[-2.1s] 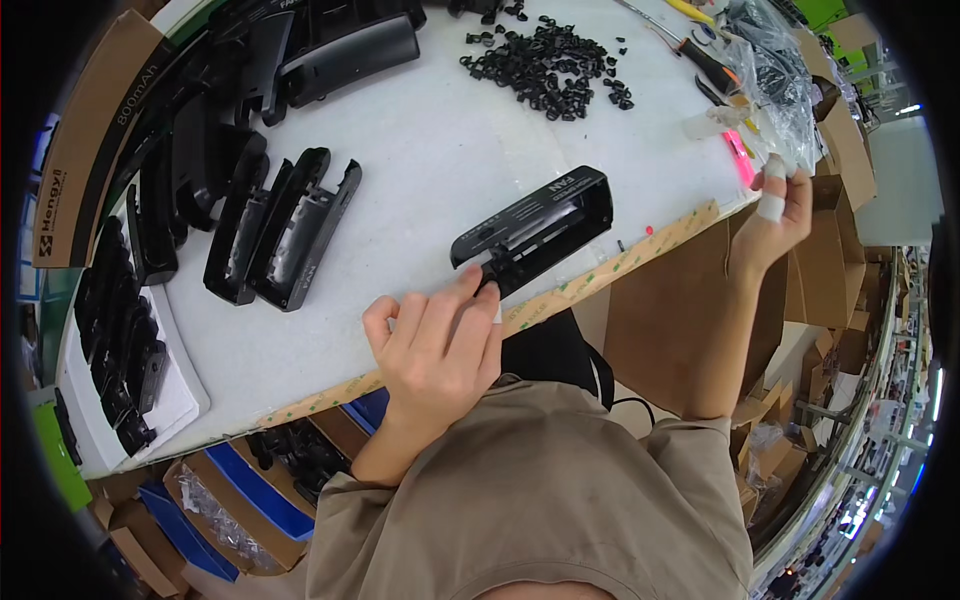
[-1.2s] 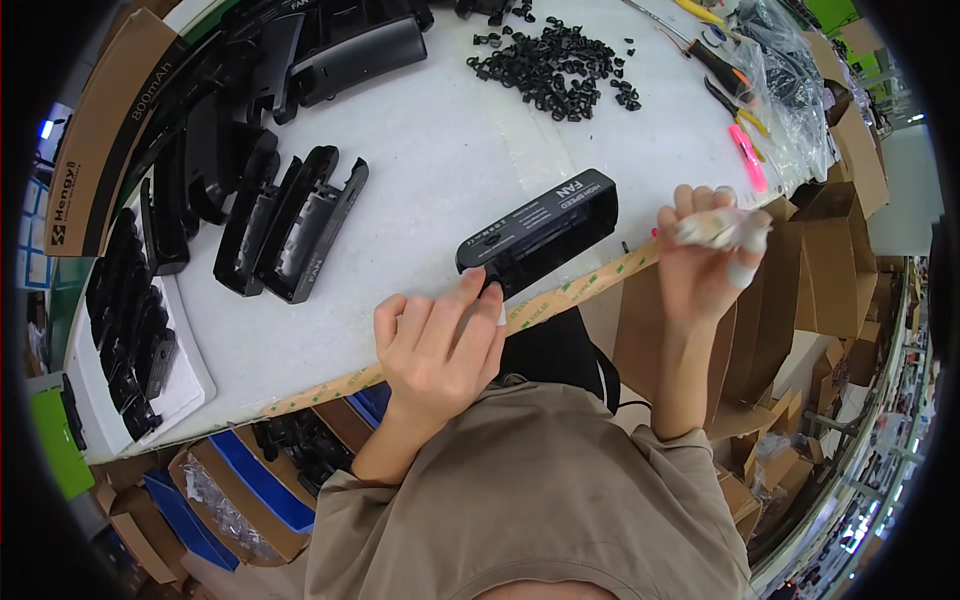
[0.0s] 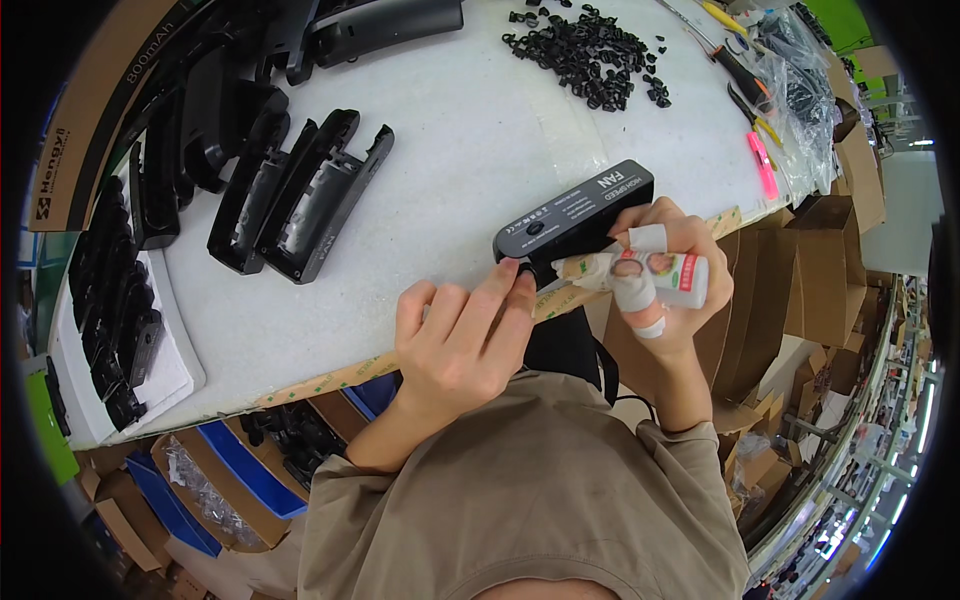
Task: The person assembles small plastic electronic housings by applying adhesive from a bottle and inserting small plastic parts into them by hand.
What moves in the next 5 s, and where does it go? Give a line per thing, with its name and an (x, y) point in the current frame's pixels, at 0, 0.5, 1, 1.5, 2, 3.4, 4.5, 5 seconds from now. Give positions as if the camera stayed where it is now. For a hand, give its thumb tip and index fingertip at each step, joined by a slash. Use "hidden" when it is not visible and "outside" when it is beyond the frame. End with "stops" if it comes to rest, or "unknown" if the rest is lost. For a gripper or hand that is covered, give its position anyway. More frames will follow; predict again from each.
black plastic fan housing: (571, 220) (571, 221) (561, 214) (531, 190) (539, 190) stops
small white glue bottle: (638, 274) (660, 260) (763, 196) (755, 173) (740, 190) (714, 235) (715, 254) (715, 255)
pink lighter: (763, 165) (763, 165) (763, 165) (763, 165) (763, 165) (759, 257) (728, 271) (729, 272)
right hand: (605, 260)/(640, 247) (639, 245)/(667, 237) (784, 218)/(756, 191) (770, 191)/(750, 161) (713, 224)/(768, 175) (774, 258)/(759, 237) (750, 284)/(711, 248) (747, 282)/(712, 255)

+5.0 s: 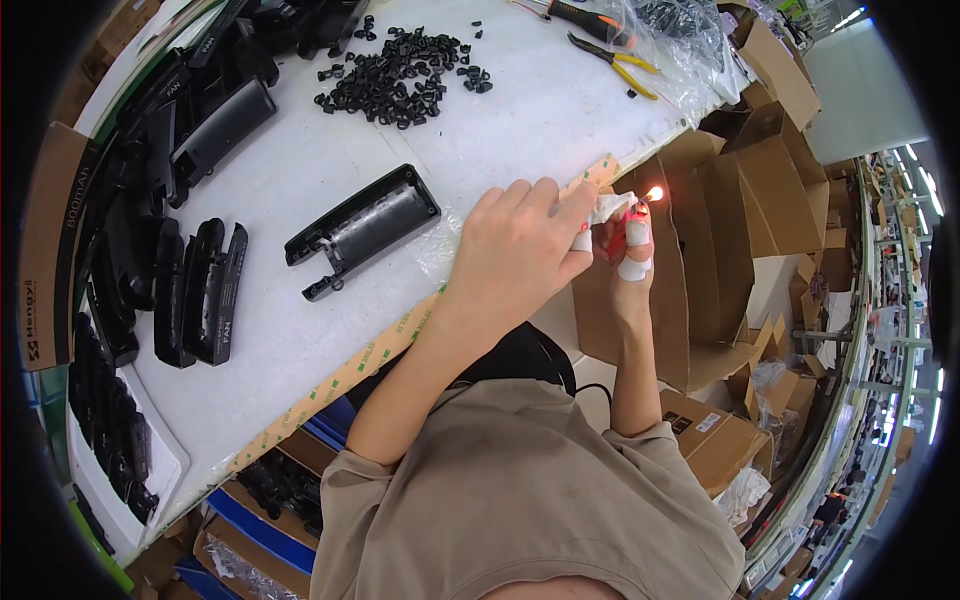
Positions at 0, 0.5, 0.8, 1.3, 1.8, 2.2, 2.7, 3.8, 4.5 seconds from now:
small white glue bottle: (591, 214) (592, 213) (643, 248) (579, 220) (571, 222) (565, 223) (558, 224) stops
pink lighter: (630, 223) (623, 263) (570, 300) (503, 344) (533, 333) (534, 330) (538, 328) (651, 267) (618, 274)
left hand: (571, 238)/(585, 191) (570, 243)/(584, 195) (619, 276)/(634, 232) (568, 239)/(572, 213) (546, 234)/(546, 205) (549, 240)/(548, 213) (545, 241)/(546, 212) (548, 239)/(551, 218) (549, 241)/(554, 218)
right hand: (647, 228)/(610, 213) (652, 267)/(610, 254) (577, 309)/(567, 305) (493, 345)/(506, 335) (509, 327)/(526, 324) (510, 324)/(526, 325) (515, 324)/(528, 324) (644, 261)/(621, 242) (600, 277)/(593, 269)

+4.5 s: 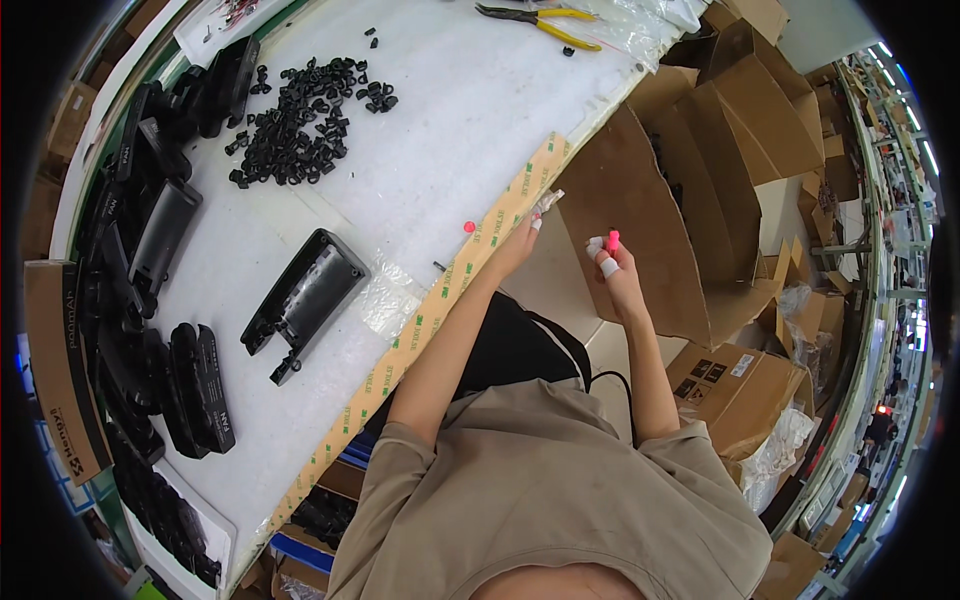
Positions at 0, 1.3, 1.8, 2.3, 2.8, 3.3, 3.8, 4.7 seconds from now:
black plastic fan housing: (307, 300) (307, 300) (307, 300) (307, 300) (307, 300) (307, 300) (310, 292) (375, 253)
small white glue bottle: (540, 208) (539, 213) (539, 212) (555, 222) (586, 233) (638, 202) (662, 196) (587, 168)
pink lighter: (612, 243) (623, 121) (518, 59) stops
left hand: (532, 224)/(531, 199) (529, 223)/(531, 200) (530, 226)/(530, 200) (547, 233)/(549, 204) (561, 285)/(556, 231) (313, 371)/(251, 363) (303, 382)/(277, 374) (365, 348)/(357, 344)
right hand: (594, 251)/(585, 244) (612, 137)/(621, 92) (562, 103)/(577, 54) (556, 248)/(549, 238) (579, 245)/(583, 228) (649, 229)/(634, 195) (690, 210)/(664, 184) (624, 156)/(572, 139)

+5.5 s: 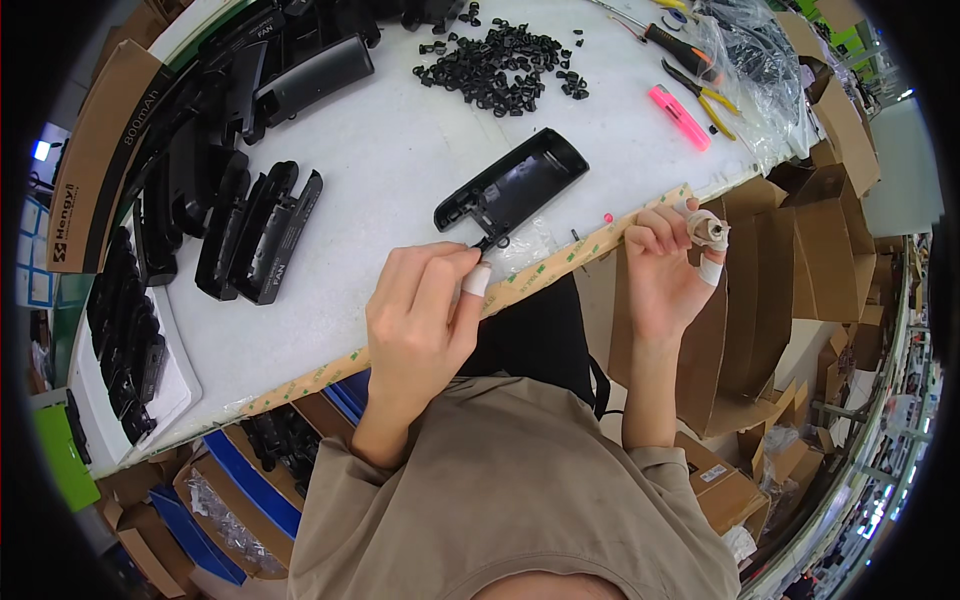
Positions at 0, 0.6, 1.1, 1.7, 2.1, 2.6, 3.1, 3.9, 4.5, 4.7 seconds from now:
black plastic fan housing: (513, 187) (496, 188) (498, 190) (433, 208) (373, 237) (410, 295) (177, 400) (160, 401) stops
small white glue bottle: (703, 229) (706, 220) (708, 221) (710, 220) (706, 211) (713, 211) (712, 212) (712, 213) (725, 127) (706, 99)
left hand: (472, 269)/(470, 258) (444, 253)/(428, 241) (450, 258)/(437, 248) (372, 289)/(366, 270) (435, 290)/(412, 228) (420, 341)/(405, 328) (181, 438)/(170, 425) (309, 276)/(276, 247) (288, 286)/(274, 252) (288, 287)/(276, 252)

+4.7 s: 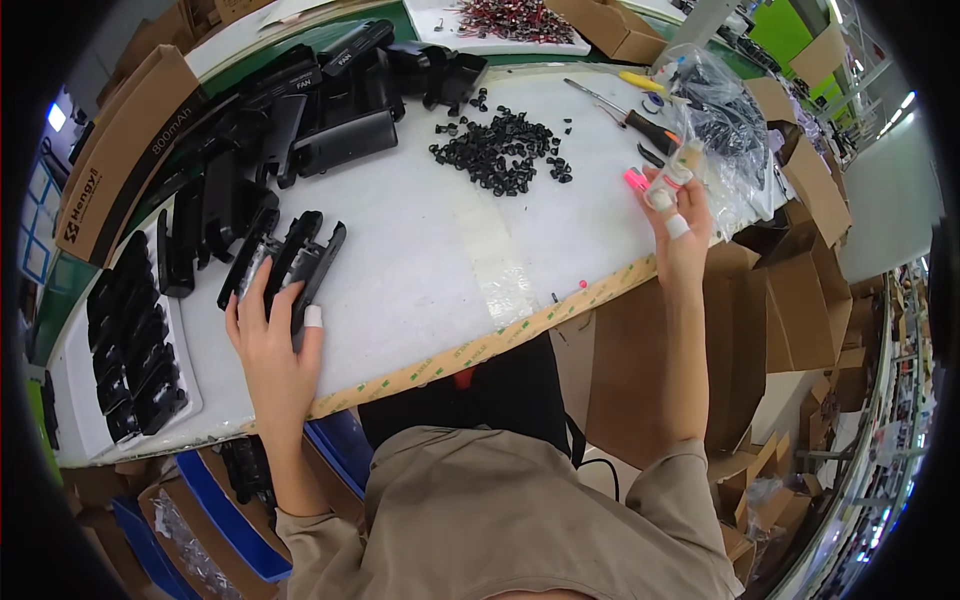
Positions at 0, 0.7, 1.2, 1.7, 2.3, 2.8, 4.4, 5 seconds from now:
small white glue bottle: (672, 177) (645, 168) (638, 173) stops
right hand: (660, 191)/(670, 168) (633, 183)/(646, 162) (621, 189)/(649, 162) (707, 223)/(726, 182) (694, 228)/(708, 188) (692, 226)/(706, 184) (702, 242)/(698, 225) (703, 239)/(699, 222)

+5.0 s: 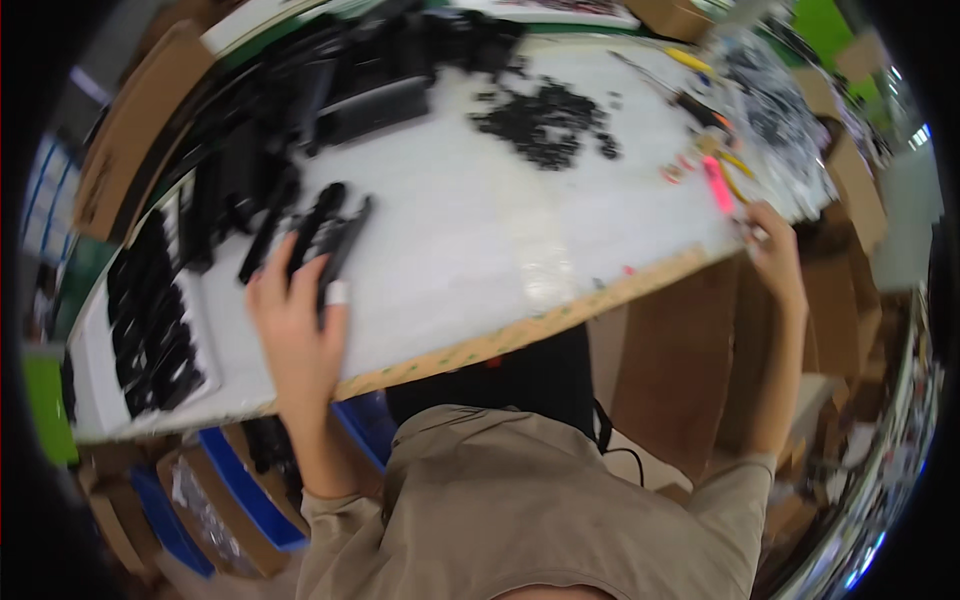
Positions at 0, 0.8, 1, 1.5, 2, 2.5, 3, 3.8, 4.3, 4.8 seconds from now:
small white glue bottle: (689, 160) (689, 160) (689, 160) (689, 160) (689, 160) (689, 160) (701, 160) (704, 221) (647, 241) (620, 244)
black plastic fan housing: (327, 244) (337, 248) (343, 268) (367, 290) (377, 309) (383, 303) (389, 297) (489, 275) stops
black plastic fan housing: (271, 235) (292, 232) (300, 243) (319, 255) stops
small black plastic part: hidden hidden (478, 251) (465, 244) (431, 285) (442, 275) hidden hidden hidden hidden
left hand: (330, 291)/(319, 259) (365, 288)/(351, 264) (368, 309)/(354, 283) (391, 324)/(328, 268) (395, 354)/(374, 303) (396, 352)/(369, 300) (393, 342)/(354, 301) (474, 322)/(481, 271) (471, 321)/(477, 278) (468, 321)/(473, 278)
right hand: (751, 234)/(749, 216) (645, 254)/(639, 229) (517, 252)/(488, 235) (504, 237)/(486, 228) (474, 291)/(453, 287) (508, 306)/(477, 285) (690, 187)/(730, 158) (744, 219)/(709, 201) (681, 216)/(661, 216) (636, 227)/(629, 222)

